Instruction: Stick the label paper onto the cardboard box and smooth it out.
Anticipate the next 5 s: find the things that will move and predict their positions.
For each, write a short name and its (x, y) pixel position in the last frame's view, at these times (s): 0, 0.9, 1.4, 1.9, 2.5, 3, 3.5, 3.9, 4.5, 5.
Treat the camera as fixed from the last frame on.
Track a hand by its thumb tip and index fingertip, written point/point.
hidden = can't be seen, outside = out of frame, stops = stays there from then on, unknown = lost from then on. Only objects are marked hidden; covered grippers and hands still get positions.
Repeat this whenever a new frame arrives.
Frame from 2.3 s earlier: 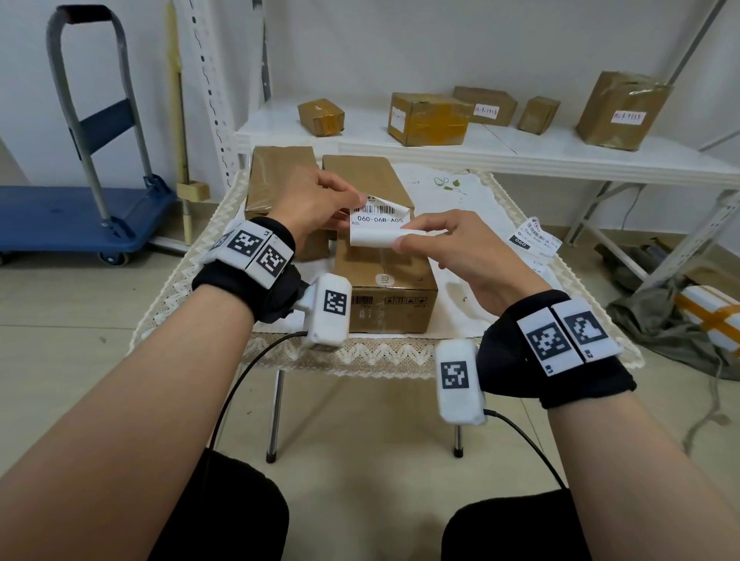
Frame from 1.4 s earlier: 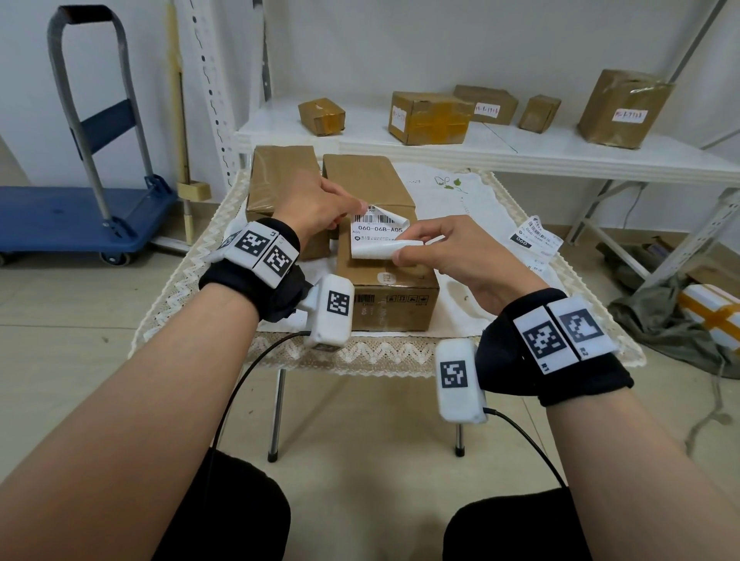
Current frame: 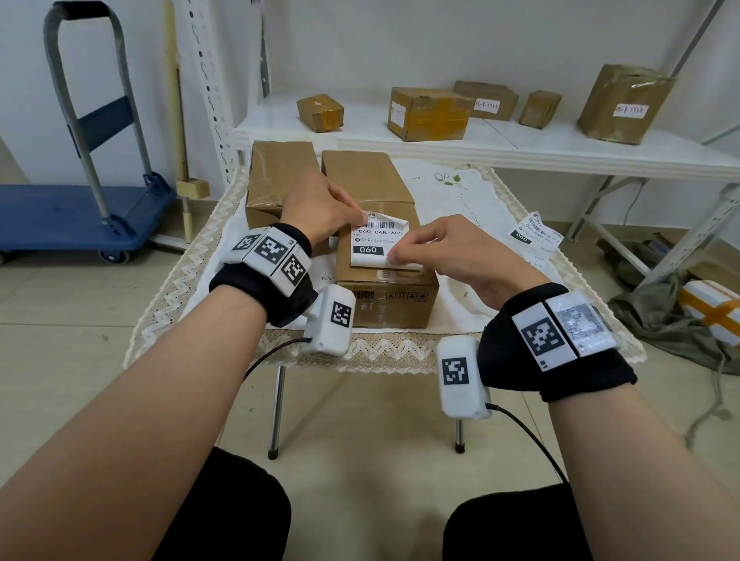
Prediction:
white shipping label: (379, 242) (384, 242) (383, 243) (384, 242) (381, 245) (384, 247) (384, 244) (388, 246) (423, 225) (419, 270)
rectangular brown cardboard box with logo: (385, 268) (385, 268) (385, 268) (385, 268) (385, 268) (385, 268) (385, 265) (388, 249) (419, 222) (421, 257)
left hand: (368, 220)/(363, 218) (375, 239)/(379, 216) (379, 229)/(378, 209) (383, 235)/(380, 209) (387, 274)/(378, 215) (371, 242)/(366, 210) (370, 239)/(362, 234) (379, 229)/(374, 218) (413, 209)/(393, 204) (434, 229)/(428, 228)
right hand: (390, 255)/(391, 261) (399, 241)/(388, 223) (389, 230)/(382, 210) (383, 242)/(382, 217) (383, 274)/(384, 223) (400, 245)/(388, 230) (396, 244)/(398, 208) (404, 229)/(446, 190) (456, 178)/(475, 172) (449, 170)/(484, 112)

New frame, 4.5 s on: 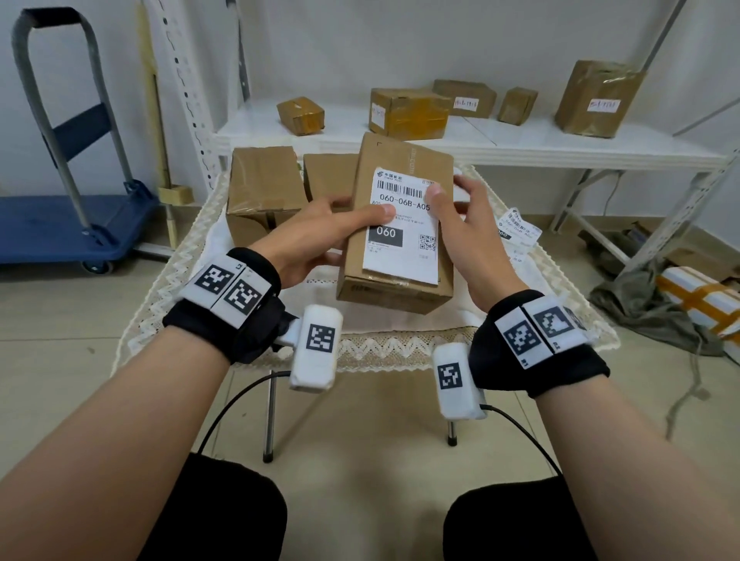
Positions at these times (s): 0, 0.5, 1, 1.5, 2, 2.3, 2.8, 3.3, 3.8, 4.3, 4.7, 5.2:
white shipping label: (402, 226) (400, 269) (405, 270) (404, 269) (404, 268) (406, 276) (407, 282) (409, 285) (404, 261) (404, 264) (395, 259) (397, 257)
rectangular brown cardboard box with logo: (398, 223) (400, 257) (399, 262) (399, 261) (399, 262) (401, 270) (401, 275) (402, 280) (401, 255) (399, 258) (393, 252) (392, 250)
left hand: (391, 211)/(373, 206) (412, 230)/(407, 229) (408, 238)/(402, 231) (412, 235)/(404, 230) (410, 237)/(403, 234) (416, 242)/(413, 238) (418, 246)/(411, 241) (419, 251)/(414, 243) (410, 225)/(409, 234) (409, 229)/(411, 235) (403, 224)/(403, 232) (401, 222)/(400, 228)
right hand: (432, 179)/(451, 172) (423, 172)/(454, 115) (482, 156)/(515, 112) (451, 164)/(478, 115) (470, 154)/(499, 107) (443, 161)/(468, 114) (455, 153)/(487, 105) (461, 150)/(498, 108) (439, 167)/(471, 119) (483, 155)/(517, 116) (464, 160)/(492, 118) (487, 149)/(520, 109)

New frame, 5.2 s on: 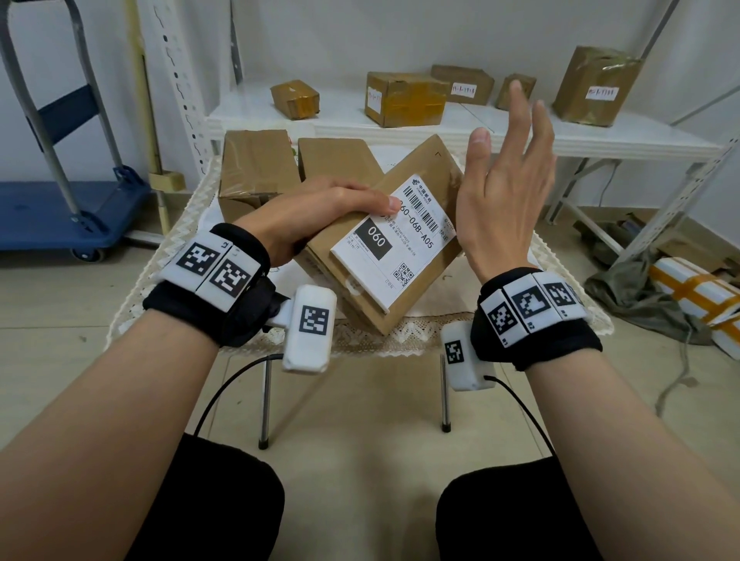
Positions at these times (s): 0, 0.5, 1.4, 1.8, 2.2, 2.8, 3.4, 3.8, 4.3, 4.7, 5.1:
white shipping label: (393, 241) (390, 241) (391, 235) (391, 214) (385, 190) (403, 201) (397, 201) (403, 203) (392, 195) stops
rectangular brown cardboard box with logo: (388, 234) (385, 236) (385, 229) (384, 205) (374, 180) (382, 182) (374, 184) (383, 182) (370, 182) stops
left hand: (398, 205)/(397, 212) (395, 208)/(395, 220) (394, 198)/(395, 209) (388, 163)/(387, 189) (369, 154)/(375, 166) (400, 161)/(371, 169) (384, 162)/(353, 169) (390, 163)/(371, 170) (379, 157)/(357, 166) stops
right hand: (486, 131)/(520, 89) (464, 146)/(498, 105) (468, 134)/(498, 88) (393, 163)/(413, 105) (375, 172)/(396, 113) (405, 154)/(432, 102) (391, 148)/(429, 88) (403, 157)/(433, 106) (400, 146)/(435, 94) (395, 163)/(421, 114) (378, 168)/(404, 113)

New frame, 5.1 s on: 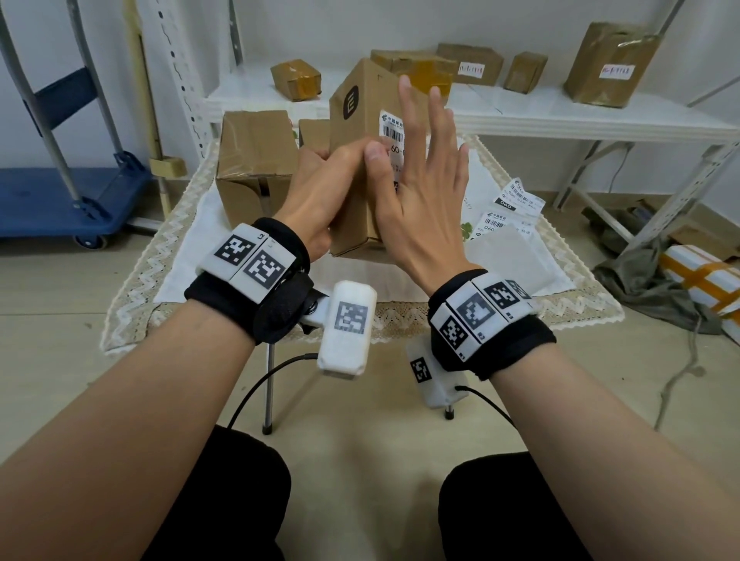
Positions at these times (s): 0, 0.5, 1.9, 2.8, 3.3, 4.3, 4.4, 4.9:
white shipping label: (397, 176) (399, 172) (389, 150) (347, 189) (342, 200) (343, 194) (341, 195) (352, 197)
rectangular brown cardboard box with logo: (378, 162) (380, 157) (381, 133) (341, 165) (333, 179) (332, 168) (331, 170) (342, 173)
left hand: (387, 134)/(362, 146) (388, 129)/(360, 142) (357, 115)/(375, 138) (335, 82)/(278, 14) (284, 66)/(221, 5) (303, 48)/outside (298, 49)/outside (308, 45)/outside
right hand: (380, 144)/(409, 86) (391, 141)/(421, 83) (399, 126)/(439, 130) (364, 144)/(411, 113) (360, 160)/(406, 115) (356, 151)/(406, 96) (357, 152)/(406, 100) (365, 151)/(414, 106)

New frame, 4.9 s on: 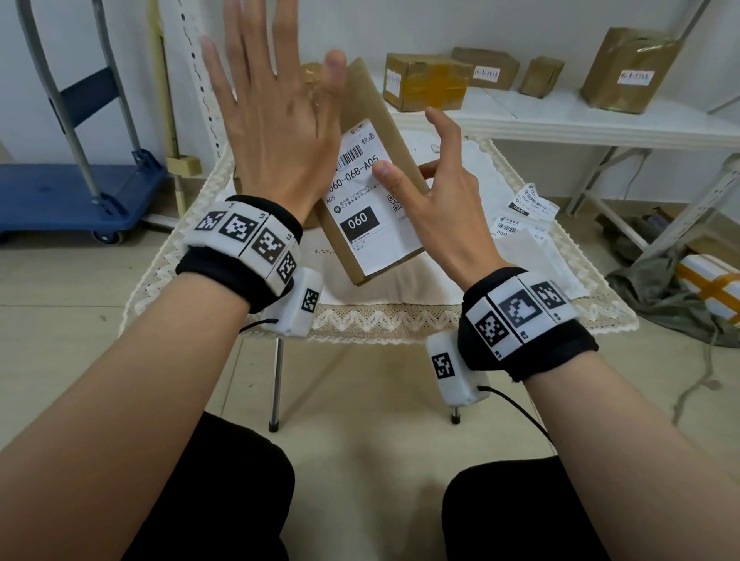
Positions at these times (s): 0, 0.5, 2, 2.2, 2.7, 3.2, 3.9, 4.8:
white shipping label: (367, 199) (360, 212) (395, 153) (396, 151) (400, 147) (404, 149) (392, 145) (390, 162)
rectangular brown cardboard box with logo: (357, 175) (348, 187) (406, 133) (408, 130) (406, 126) (413, 127) (403, 128) (399, 148)
left hand: (330, 50)/outside (352, 69)/(299, 0) (387, 111)/(345, 49) (382, 109)/(335, 54) (377, 102)/(335, 82) (386, 108)/(335, 72) (391, 113)/(341, 74) (402, 126)/(351, 88)
right hand: (382, 154)/(431, 110) (370, 165)/(418, 109) (424, 128)/(481, 120) (418, 119)/(479, 111) (422, 124)/(491, 114) (408, 149)/(494, 115) (418, 134)/(479, 123) (412, 142)/(475, 120)

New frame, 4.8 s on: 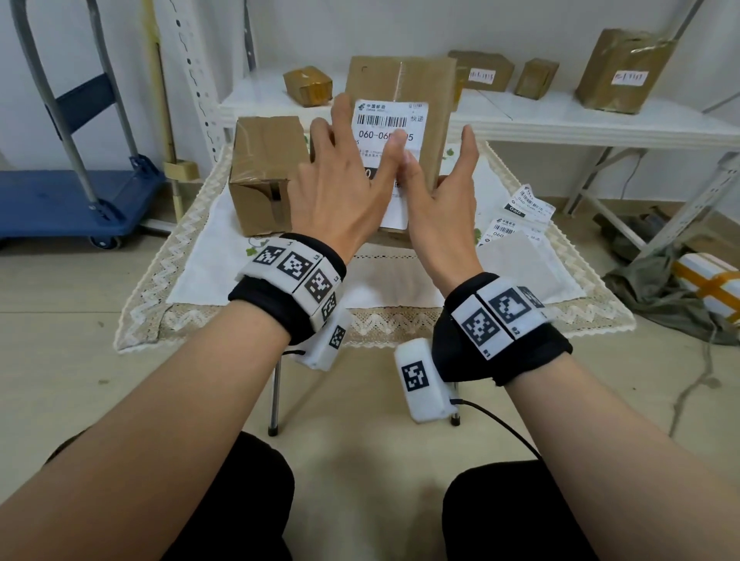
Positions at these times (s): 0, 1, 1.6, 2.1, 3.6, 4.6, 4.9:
white shipping label: (385, 164) (386, 165) (365, 173) (363, 181) (448, 194) (412, 158) (408, 181)
rectangular brown cardboard box with logo: (393, 150) (394, 149) (368, 147) (362, 155) (450, 161) (414, 149) (411, 175)
left hand: (396, 128)/(344, 91) (388, 125)/(331, 77) (357, 88)/(292, 26) (322, 60)/(253, 4) (458, 139)/(405, 138) (385, 110)/(403, 155) (392, 138)/(351, 89)
right hand: (406, 144)/(469, 122) (406, 140)/(474, 117) (391, 150)/(456, 108) (381, 151)/(456, 98) (530, 95)/(594, 63) (464, 117)/(427, 139) (449, 133)/(430, 160)

